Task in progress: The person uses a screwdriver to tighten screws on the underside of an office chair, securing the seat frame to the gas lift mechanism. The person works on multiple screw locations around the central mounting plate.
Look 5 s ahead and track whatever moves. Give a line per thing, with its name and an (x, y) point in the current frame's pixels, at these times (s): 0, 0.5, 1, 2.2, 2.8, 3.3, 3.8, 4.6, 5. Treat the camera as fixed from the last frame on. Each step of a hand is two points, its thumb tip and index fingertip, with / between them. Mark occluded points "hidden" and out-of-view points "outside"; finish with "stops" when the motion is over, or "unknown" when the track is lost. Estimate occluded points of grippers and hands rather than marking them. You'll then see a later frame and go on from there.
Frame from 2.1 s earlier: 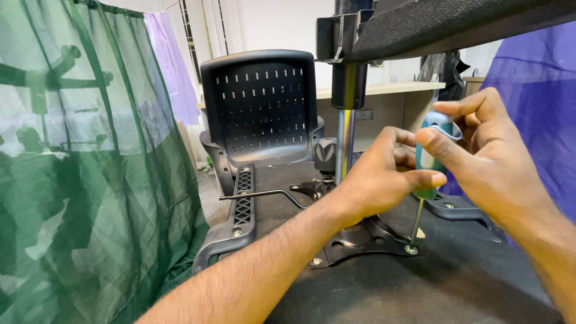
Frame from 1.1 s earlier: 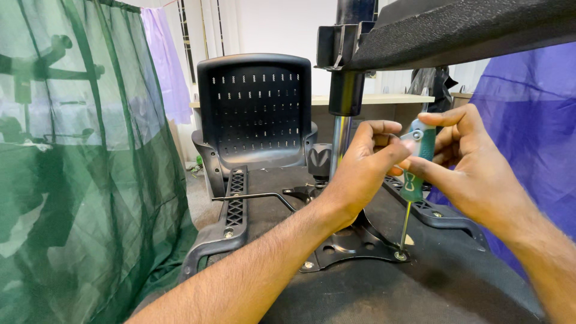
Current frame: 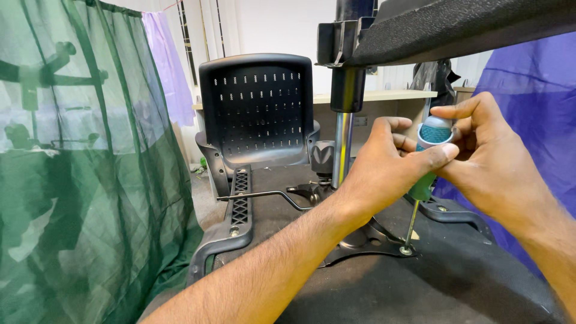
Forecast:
green-handled screwdriver: (423, 184) (421, 183) (427, 185) (417, 182) (420, 186) (415, 183) (421, 185) (414, 181) (397, 182)
left hand: (451, 152)/(402, 125) (422, 150)/(407, 134) (421, 167)/(415, 139) (421, 168)/(405, 151) (428, 181)/(412, 155) (418, 174)/(414, 154) (428, 182)/(402, 144) (423, 176)/(399, 150) (421, 175)/(403, 148)
right hand: (428, 154)/(444, 118) (442, 162)/(431, 119) (423, 161)/(443, 121) (429, 153)/(425, 114) (416, 158)/(432, 117) (427, 152)/(415, 112) (409, 156)/(432, 116) (423, 154)/(419, 114) (402, 155)/(415, 121)

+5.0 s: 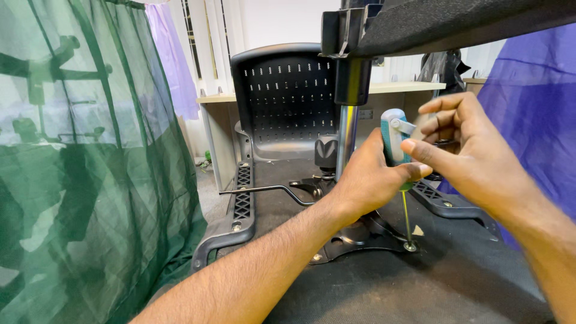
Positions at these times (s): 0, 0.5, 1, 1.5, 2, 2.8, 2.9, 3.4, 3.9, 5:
green-handled screwdriver: (401, 176) (419, 177) (425, 176) (420, 179) (424, 179) (427, 178) (429, 178) (428, 180) (426, 180) (421, 175)
left hand: (426, 169)/(408, 141) (438, 174)/(420, 154) (434, 173)/(418, 155) (438, 178)/(404, 147) (431, 168)/(423, 156) (434, 165)/(417, 148) (431, 163)/(423, 153) (443, 175)/(420, 151) (431, 167)/(438, 162) (420, 163)/(410, 131)
right hand: (408, 148)/(421, 113) (429, 151)/(416, 111) (424, 144)/(431, 108) (412, 149)/(422, 110) (429, 137)/(432, 109) (422, 144)/(445, 113) (432, 138)/(443, 109) (431, 152)/(449, 117) (443, 145)/(442, 116) (443, 144)/(430, 110)

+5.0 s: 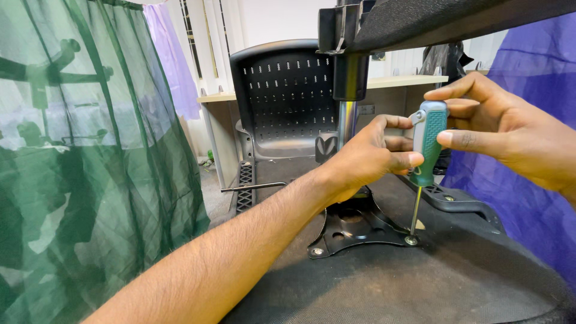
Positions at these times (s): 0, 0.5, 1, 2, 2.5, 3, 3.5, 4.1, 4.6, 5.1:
left hand: (420, 157)/(410, 124) (434, 157)/(407, 100) (421, 153)/(413, 121) (418, 152)/(405, 118) (435, 156)/(399, 104) (421, 152)/(405, 122) (444, 162)/(411, 135) (425, 153)/(411, 139) (440, 158)/(414, 138) (427, 153)/(418, 145)
right hand: (444, 136)/(430, 102) (425, 140)/(446, 103) (446, 137)/(434, 102) (448, 134)/(436, 103) (427, 138)/(443, 100) (442, 135)/(430, 100) (425, 144)/(447, 103) (447, 136)/(440, 102) (429, 135)/(444, 101) (449, 136)/(447, 101)

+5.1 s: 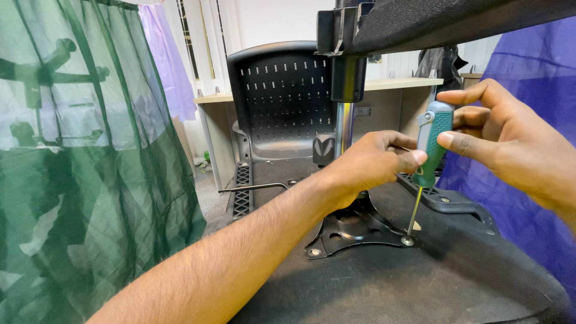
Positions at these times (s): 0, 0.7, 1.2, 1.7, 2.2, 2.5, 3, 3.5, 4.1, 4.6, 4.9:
left hand: (426, 156)/(416, 148) (438, 160)/(424, 142) (454, 173)/(423, 142) (436, 160)/(426, 146) (440, 162)/(418, 137) (445, 163)/(418, 136) (437, 160)/(415, 133) (440, 162)/(410, 131) (452, 168)/(415, 131) (430, 158)/(416, 135) (440, 165)/(413, 137)
right hand: (447, 139)/(444, 105) (443, 134)/(441, 107) (441, 146)/(457, 106) (450, 136)/(439, 105) (434, 142)/(454, 108) (426, 143)/(448, 109) (445, 141)/(449, 107) (437, 142)/(446, 107) (431, 140)/(449, 102) (440, 139)/(433, 105) (435, 143)/(443, 103)

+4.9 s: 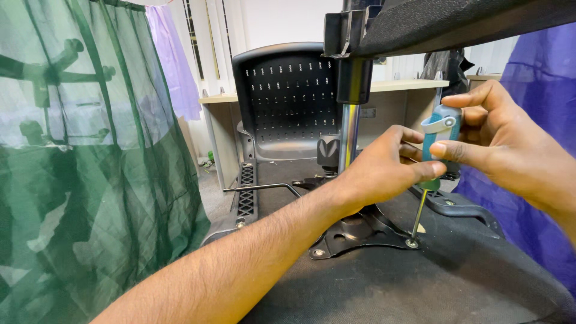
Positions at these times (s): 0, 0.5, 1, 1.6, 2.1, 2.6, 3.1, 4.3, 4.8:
left hand: (444, 168)/(416, 140) (441, 165)/(431, 154) (446, 168)/(411, 142) (429, 162)/(416, 146) (449, 173)/(419, 146) (431, 161)/(416, 144) (441, 170)/(410, 130) (424, 164)/(426, 162) (442, 174)/(413, 151)
right hand: (439, 146)/(447, 107) (443, 142)/(439, 108) (444, 148)/(458, 107) (450, 146)/(437, 109) (431, 153)/(455, 114) (448, 148)/(438, 110) (429, 150)/(451, 114) (440, 142)/(433, 107) (419, 150)/(446, 108)

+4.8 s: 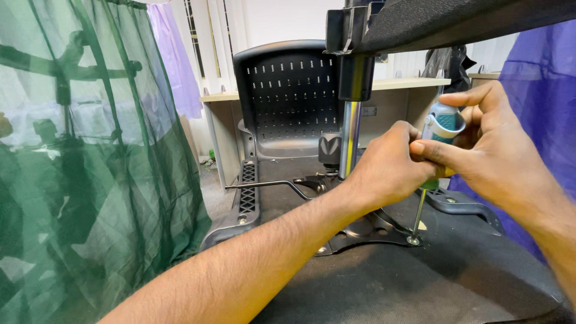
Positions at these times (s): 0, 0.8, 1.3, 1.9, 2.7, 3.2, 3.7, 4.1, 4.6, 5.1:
green-handled screwdriver: (431, 177) (431, 171) (426, 170) (436, 171) (424, 170) (420, 167) (427, 168) stops
left hand: (447, 171)/(417, 148) (442, 165)/(420, 150) (439, 155)/(426, 141) (440, 159)/(425, 108) (438, 124)/(427, 106) (437, 114)/(425, 115) (433, 111)/(427, 124) (468, 115)/(419, 112) (444, 117)/(436, 116) (469, 125)/(425, 113)
right hand: (423, 146)/(451, 105) (442, 140)/(445, 101) (435, 142)/(430, 99) (429, 140)/(439, 99) (433, 143)/(423, 105) (419, 151)/(435, 112) (436, 133)/(421, 105) (430, 135)/(452, 103) (445, 138)/(426, 105) (436, 136)/(447, 99)

